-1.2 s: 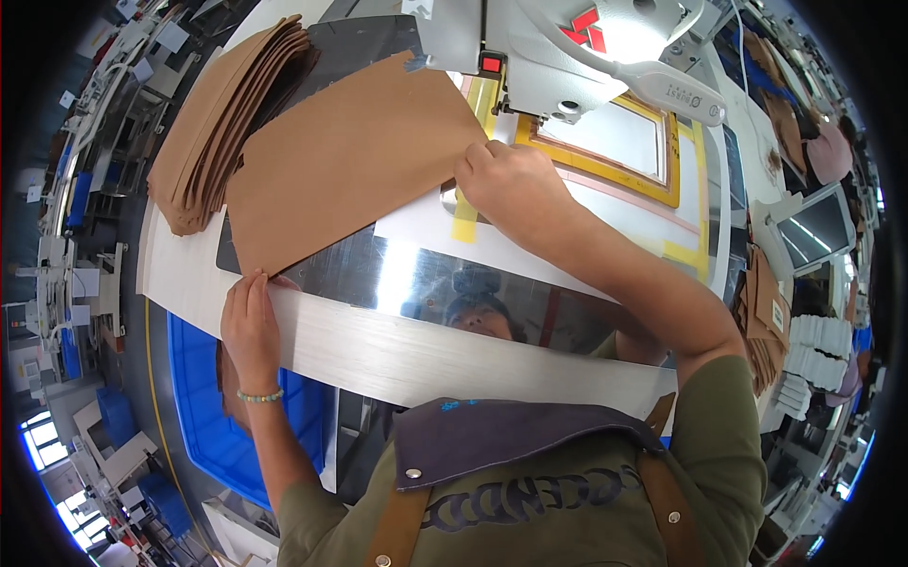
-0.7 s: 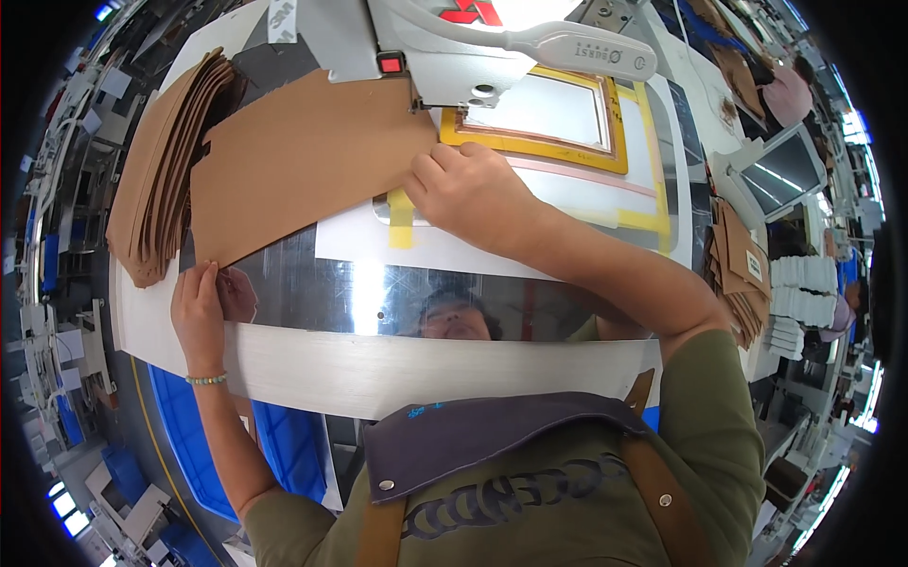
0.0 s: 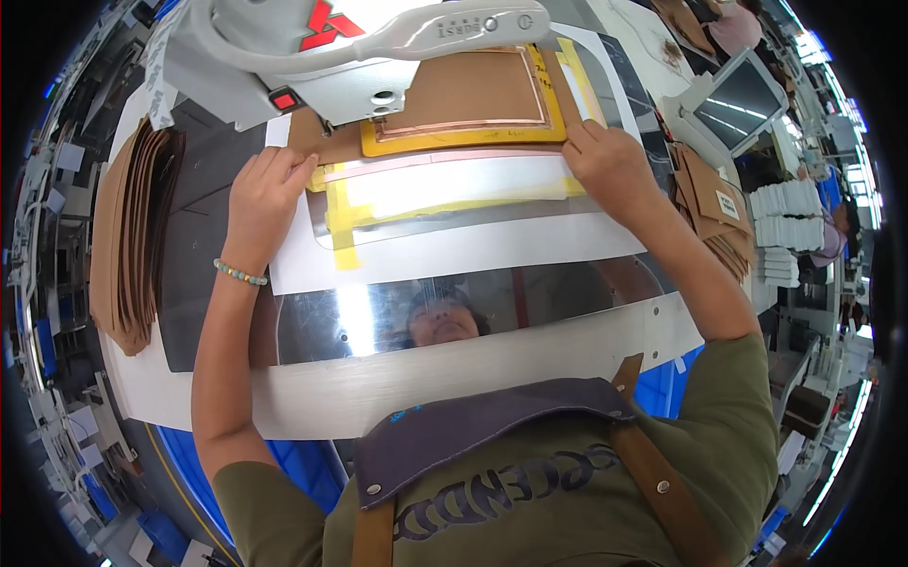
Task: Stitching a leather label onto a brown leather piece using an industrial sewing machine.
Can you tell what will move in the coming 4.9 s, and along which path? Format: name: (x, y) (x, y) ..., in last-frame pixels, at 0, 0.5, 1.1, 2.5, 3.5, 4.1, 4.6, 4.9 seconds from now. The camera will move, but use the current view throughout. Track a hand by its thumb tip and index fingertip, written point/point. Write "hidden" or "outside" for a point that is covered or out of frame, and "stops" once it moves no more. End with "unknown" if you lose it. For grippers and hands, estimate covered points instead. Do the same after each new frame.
large brown leather panel: (443, 96) (473, 93) (463, 98) (478, 120) stops
small brown leather piece with white label: (717, 196) (717, 196) (717, 196) (717, 196) (707, 190) (512, 97) (438, 93) (435, 98)
left hand: (298, 179)/(309, 160) (328, 189)/(331, 145) (340, 198)/(336, 144) (339, 207)/(337, 163) (297, 194)/(301, 167) (307, 171)/(306, 148) (323, 137)/(316, 125) (354, 125)/(367, 103)
right hand: (579, 159)/(579, 162) (589, 174)/(598, 140) (596, 179)/(597, 142) (592, 180)/(591, 141) (718, 194)/(721, 194) (547, 82)/(534, 73) (462, 75)/(459, 79) (449, 81)/(450, 86)

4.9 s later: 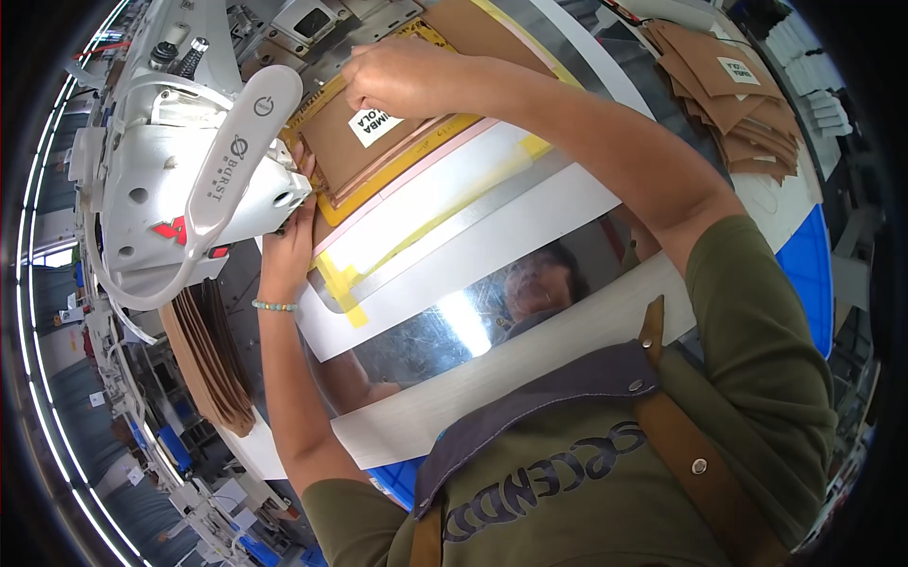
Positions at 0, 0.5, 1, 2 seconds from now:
small brown leather piece with white label: (366, 128) (367, 129) (387, 108) (380, 100)
left hand: (312, 195)/(314, 166) (314, 192)/(322, 161) (306, 171)/(312, 143) (310, 187)/(300, 164)
right hand: (368, 103)/(373, 106) (368, 122)/(363, 126) (368, 172)/(342, 189) (368, 164)/(345, 182)

